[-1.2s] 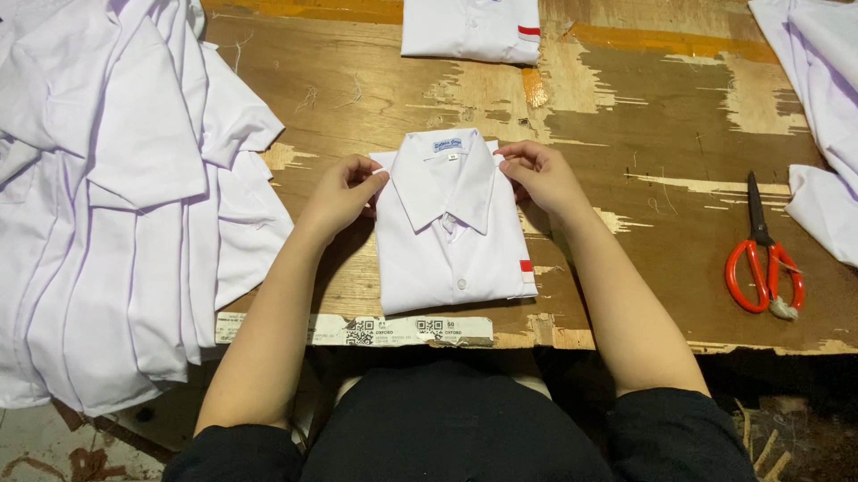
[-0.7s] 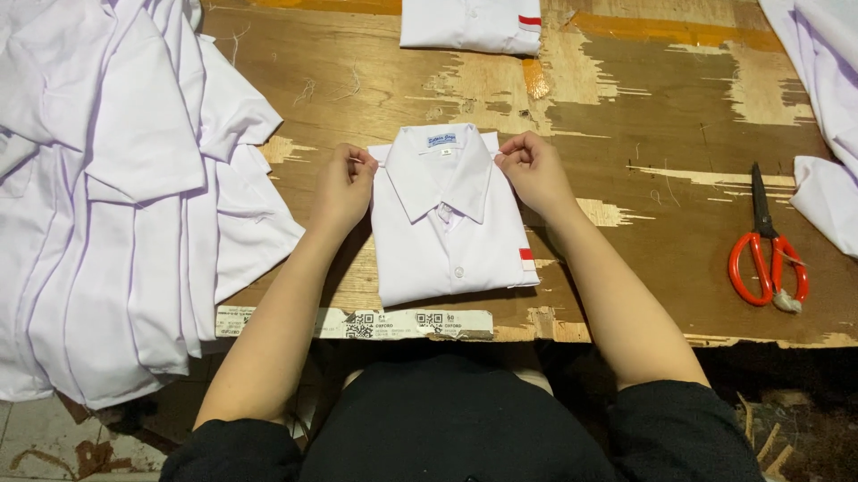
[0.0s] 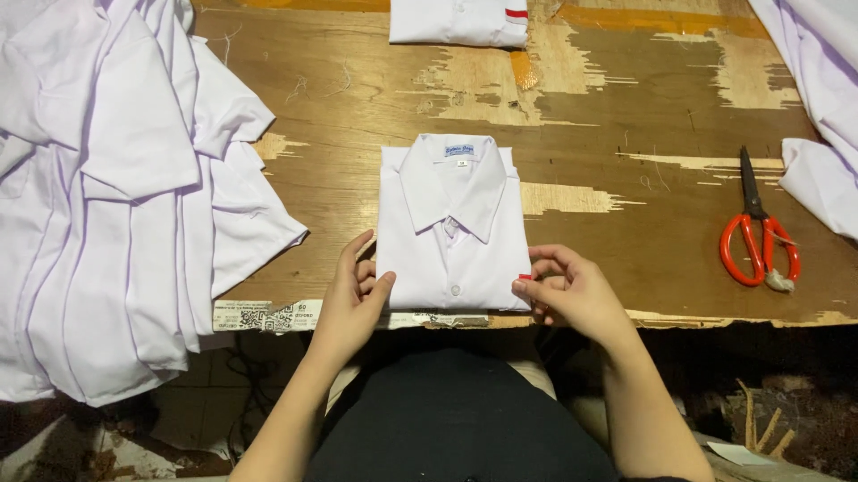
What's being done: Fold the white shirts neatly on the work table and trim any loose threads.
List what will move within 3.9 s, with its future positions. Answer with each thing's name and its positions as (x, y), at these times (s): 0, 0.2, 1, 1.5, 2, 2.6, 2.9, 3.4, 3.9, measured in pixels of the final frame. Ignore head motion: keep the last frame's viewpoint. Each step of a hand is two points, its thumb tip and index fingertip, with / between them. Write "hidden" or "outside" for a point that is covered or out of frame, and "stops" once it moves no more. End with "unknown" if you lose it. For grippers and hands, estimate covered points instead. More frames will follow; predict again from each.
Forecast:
folded white collared shirt with red patch: (452, 225) (450, 225) (452, 224) (451, 214) (452, 205) (453, 204) (452, 207) (449, 213) (449, 219)
left hand: (381, 277)/(364, 237) (385, 276)/(373, 239) (376, 243)/(356, 209) (380, 205)/(359, 176) (382, 143)/(370, 131) (381, 136)/(384, 133) (456, 163)/(452, 137) (439, 173)/(411, 132) (452, 241)/(420, 195)
right hand: (518, 288)/(524, 258) (521, 296)/(530, 261) (537, 255)/(529, 246) (521, 220)/(523, 216) (518, 146)/(517, 171) (515, 141)/(519, 155) (463, 165)/(465, 127) (456, 173)/(475, 130) (453, 242)/(473, 190)

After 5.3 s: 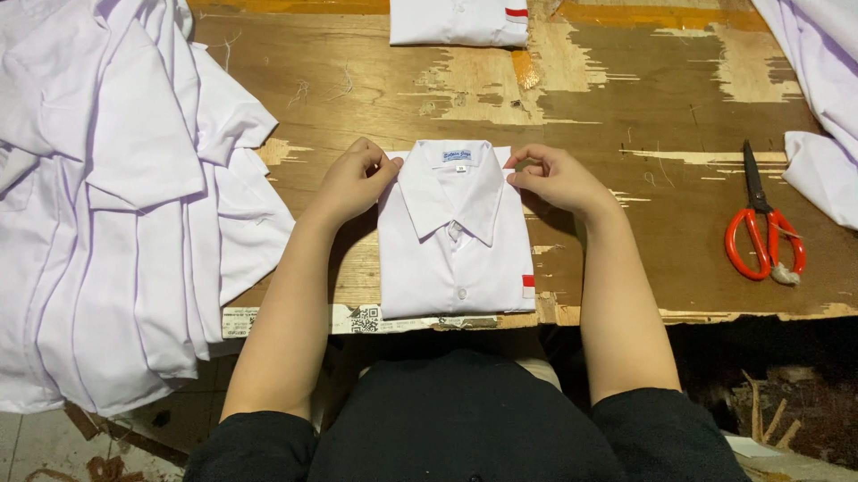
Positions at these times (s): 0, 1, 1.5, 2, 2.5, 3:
left hand: (397, 162)/(389, 181) (387, 157)/(374, 185) (393, 164)/(379, 188) (383, 154)/(372, 165) (375, 218)/(375, 215) (381, 241)/(372, 229)
right hand: (513, 182)/(508, 170) (514, 187)/(513, 184) (512, 178)/(511, 172) (519, 172)/(513, 168) (529, 212)/(523, 213) (527, 224)/(525, 237)

